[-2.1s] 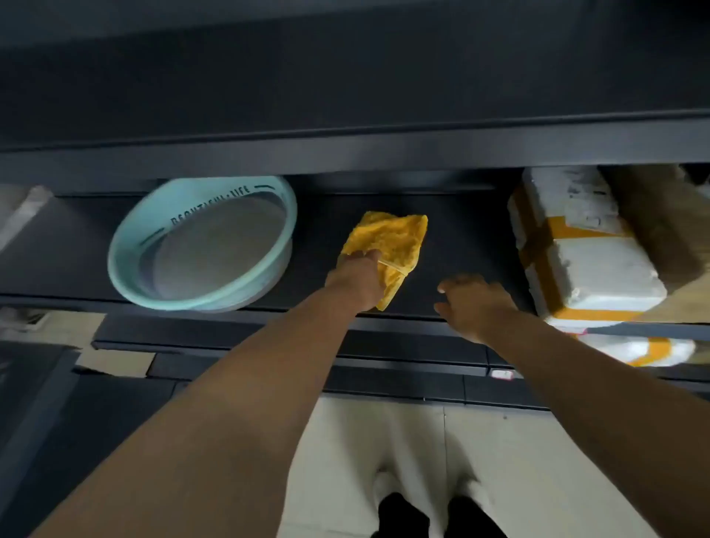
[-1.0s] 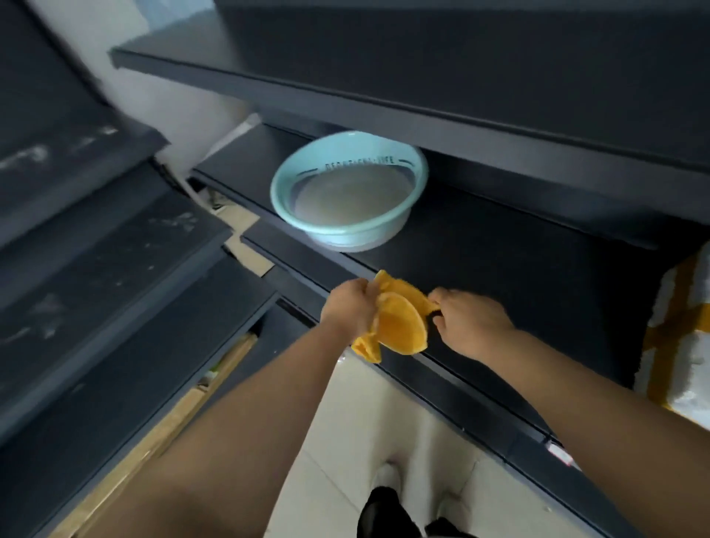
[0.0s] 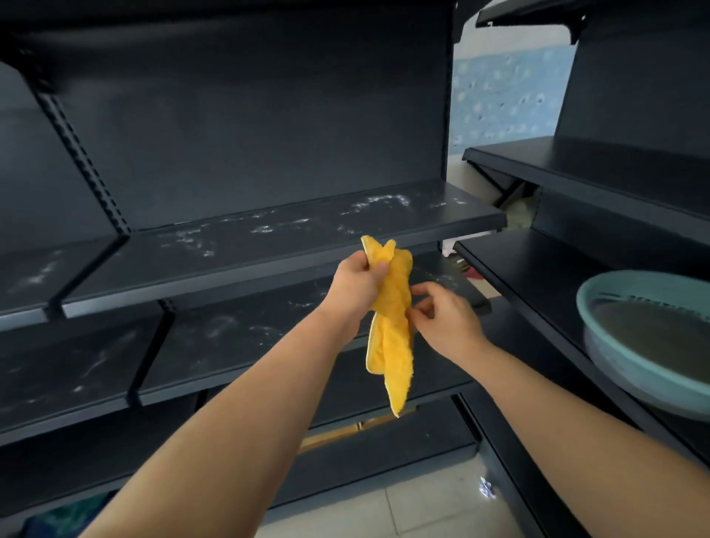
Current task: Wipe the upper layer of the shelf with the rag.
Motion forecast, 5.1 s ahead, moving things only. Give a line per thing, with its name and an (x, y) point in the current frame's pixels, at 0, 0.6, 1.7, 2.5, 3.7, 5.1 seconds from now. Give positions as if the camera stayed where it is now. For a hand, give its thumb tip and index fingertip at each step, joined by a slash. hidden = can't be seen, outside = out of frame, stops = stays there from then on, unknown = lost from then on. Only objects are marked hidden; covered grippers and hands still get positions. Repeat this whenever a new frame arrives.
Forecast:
yellow rag: (390, 316) (424, 223) (445, 233) (442, 210) (350, 224) (459, 213)
left hand: (383, 262)/(386, 264) (385, 187)/(385, 187) (465, 208)/(459, 193) (434, 192)/(443, 179) (344, 209)/(338, 207) (457, 194)/(460, 189)
right hand: (409, 310)/(409, 293) (447, 194)/(437, 188) (493, 206)/(481, 189) (474, 199)/(465, 200) (440, 204)/(436, 209) (499, 205)/(489, 202)

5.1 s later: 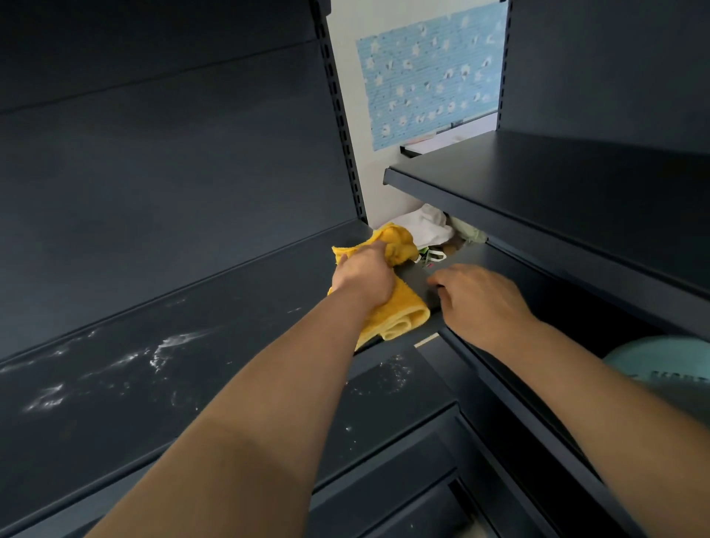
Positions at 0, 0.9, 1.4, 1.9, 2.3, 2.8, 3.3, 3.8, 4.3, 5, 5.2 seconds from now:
yellow rag: (388, 288) (286, 295) (206, 367) (273, 347) (274, 322) (123, 366) (33, 403) (115, 363) (202, 345) (187, 304) (153, 315)
left hand: (378, 262)/(383, 248) (268, 279)/(261, 269) (168, 355)/(168, 339) (264, 299)/(253, 281) (271, 340)/(294, 297) (119, 388)/(144, 344) (17, 428)/(59, 389) (136, 366)/(168, 332) (201, 361)/(205, 321) (172, 330)/(184, 310) (136, 338)/(148, 315)
right hand: (445, 287)/(428, 278) (359, 291)/(337, 283) (316, 332)/(292, 326) (358, 317)/(333, 308) (345, 319)/(319, 307) (221, 358)/(217, 353) (173, 381)/(168, 374) (209, 361)/(196, 356) (249, 341)/(236, 341) (206, 340)/(200, 334) (168, 350)/(162, 344)

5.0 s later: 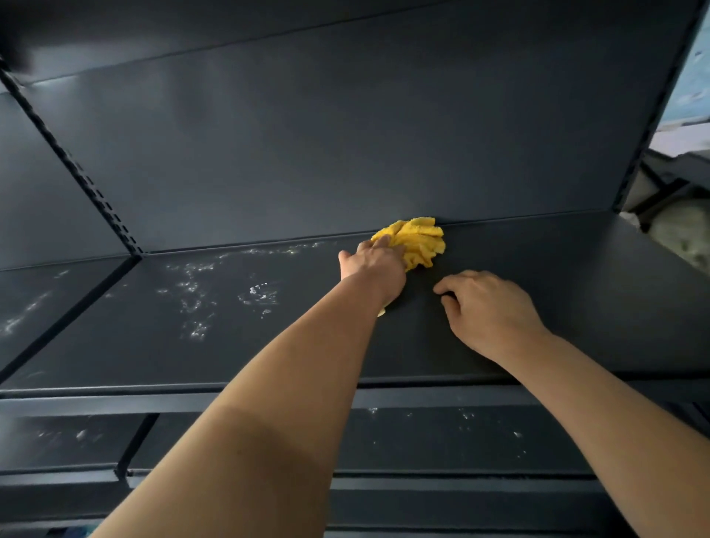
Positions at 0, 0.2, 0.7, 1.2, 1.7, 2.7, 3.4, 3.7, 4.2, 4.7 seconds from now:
yellow rag: (408, 246) (373, 246) (284, 249) (210, 265) (237, 280) (467, 303) (234, 327) (158, 327) (98, 318) (107, 309)
left hand: (391, 266)/(400, 251) (357, 262)/(365, 245) (265, 266)/(267, 249) (199, 284)/(195, 271) (227, 307)/(225, 298) (452, 332)/(459, 328) (204, 363)/(220, 360) (124, 362)/(137, 358) (64, 344)/(86, 330) (111, 308)/(96, 282)
right hand: (443, 290)/(431, 281) (403, 285)/(392, 277) (318, 285)/(312, 277) (320, 294)/(314, 282) (369, 305)/(352, 294) (574, 374)/(533, 339) (323, 369)/(301, 346) (216, 366)/(212, 352) (133, 350)/(143, 342) (163, 329)/(170, 320)

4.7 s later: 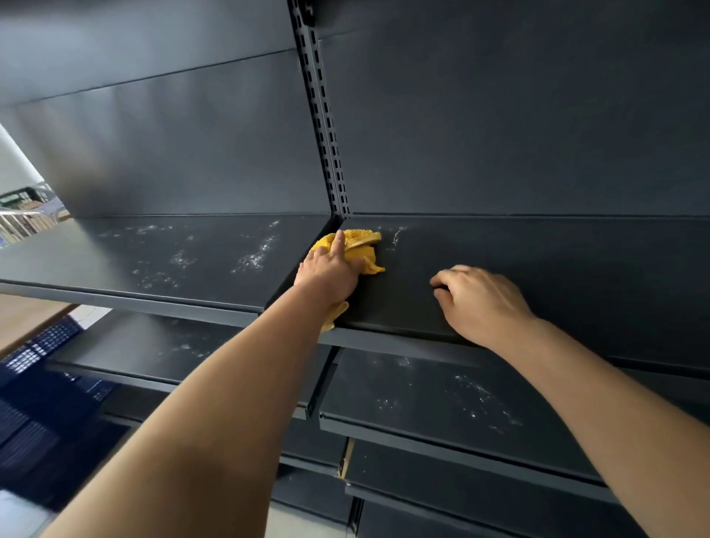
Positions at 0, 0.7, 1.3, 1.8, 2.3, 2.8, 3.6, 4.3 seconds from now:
yellow rag: (351, 257) (371, 232) (395, 230) (471, 261) (427, 291) (340, 284) (353, 241) (344, 276)
left hand: (362, 256)/(340, 231) (374, 234)/(360, 221) (395, 230)/(397, 217) (468, 259)/(475, 242) (415, 289)/(429, 278) (315, 293)/(335, 271) (328, 244)/(346, 233) (325, 263)/(341, 265)
right hand: (437, 282)/(430, 275) (422, 266)/(421, 251) (426, 267)/(434, 238) (528, 301)/(507, 278) (497, 324)/(470, 300) (420, 320)/(400, 301) (386, 278)/(377, 268) (355, 301)/(351, 288)

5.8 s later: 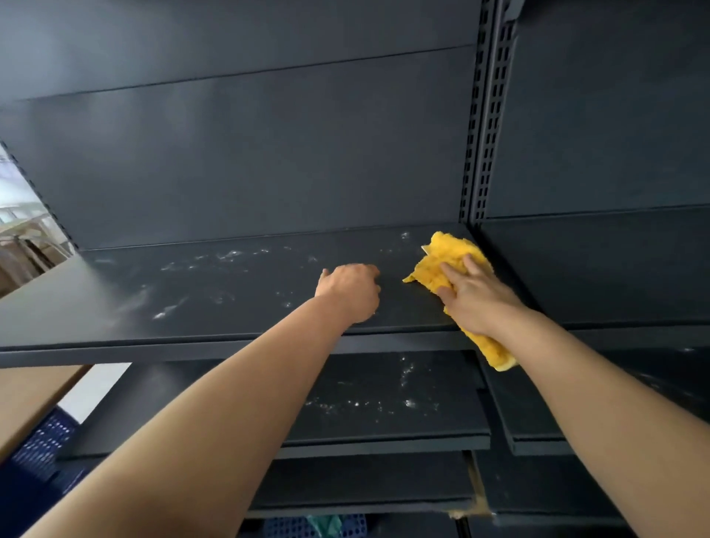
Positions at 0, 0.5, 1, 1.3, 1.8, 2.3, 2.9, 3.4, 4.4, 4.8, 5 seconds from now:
yellow rag: (453, 277) (446, 257) (434, 238) (433, 240) (385, 242) (317, 256) (313, 282) (407, 269) (394, 242) (334, 247) (299, 251)
left hand: (371, 283)/(371, 277) (353, 269)/(364, 270) (339, 255)/(349, 251) (340, 258)/(348, 256) (273, 264)/(288, 259) (235, 274)/(257, 273) (255, 277)/(264, 279) (303, 265)/(319, 259) (284, 244)/(298, 234) (241, 255)/(260, 248) (224, 257)/(241, 248)
right hand: (441, 283)/(444, 258) (435, 258)/(449, 229) (428, 235)/(438, 224) (428, 235)/(431, 216) (374, 242)/(377, 230) (306, 256)/(311, 244) (314, 279)/(319, 267) (411, 266)/(414, 258) (387, 236)/(386, 221) (327, 240)/(323, 227) (293, 244)/(289, 231)

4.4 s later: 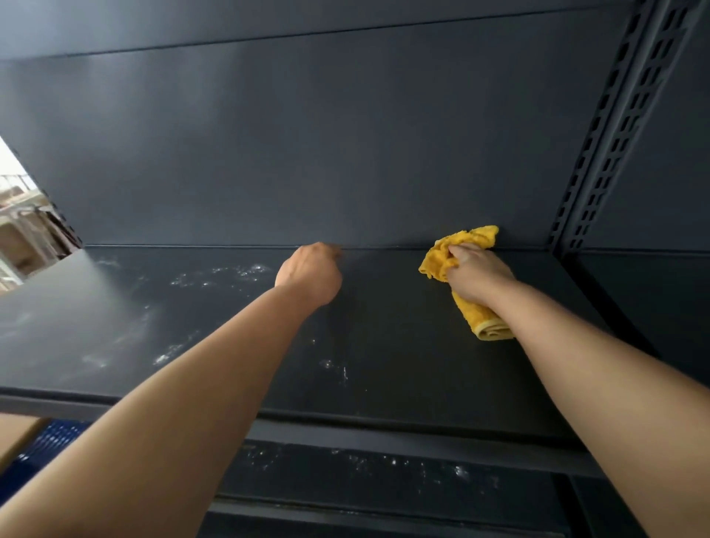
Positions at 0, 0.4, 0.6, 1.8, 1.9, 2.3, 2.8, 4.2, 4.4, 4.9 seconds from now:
yellow rag: (461, 272) (383, 272) (339, 273) (259, 285) (237, 286) (207, 293) (272, 311) (211, 361) (171, 358) (83, 343)
left hand: (324, 268)/(340, 253) (269, 282)/(292, 270) (248, 283)/(269, 268) (255, 271)/(265, 255) (232, 274)/(244, 259) (202, 288)/(211, 274) (285, 301)/(278, 291) (213, 349)/(235, 318) (169, 343)/(193, 314) (81, 327)/(109, 306)
right hand: (454, 265)/(451, 242) (377, 264)/(371, 244) (333, 266)/(328, 246) (332, 283)/(325, 271) (331, 286)/(326, 278) (340, 294)/(335, 283) (431, 336)/(402, 311) (291, 372)/(287, 351) (222, 367)/(226, 348) (142, 346)/(151, 331)

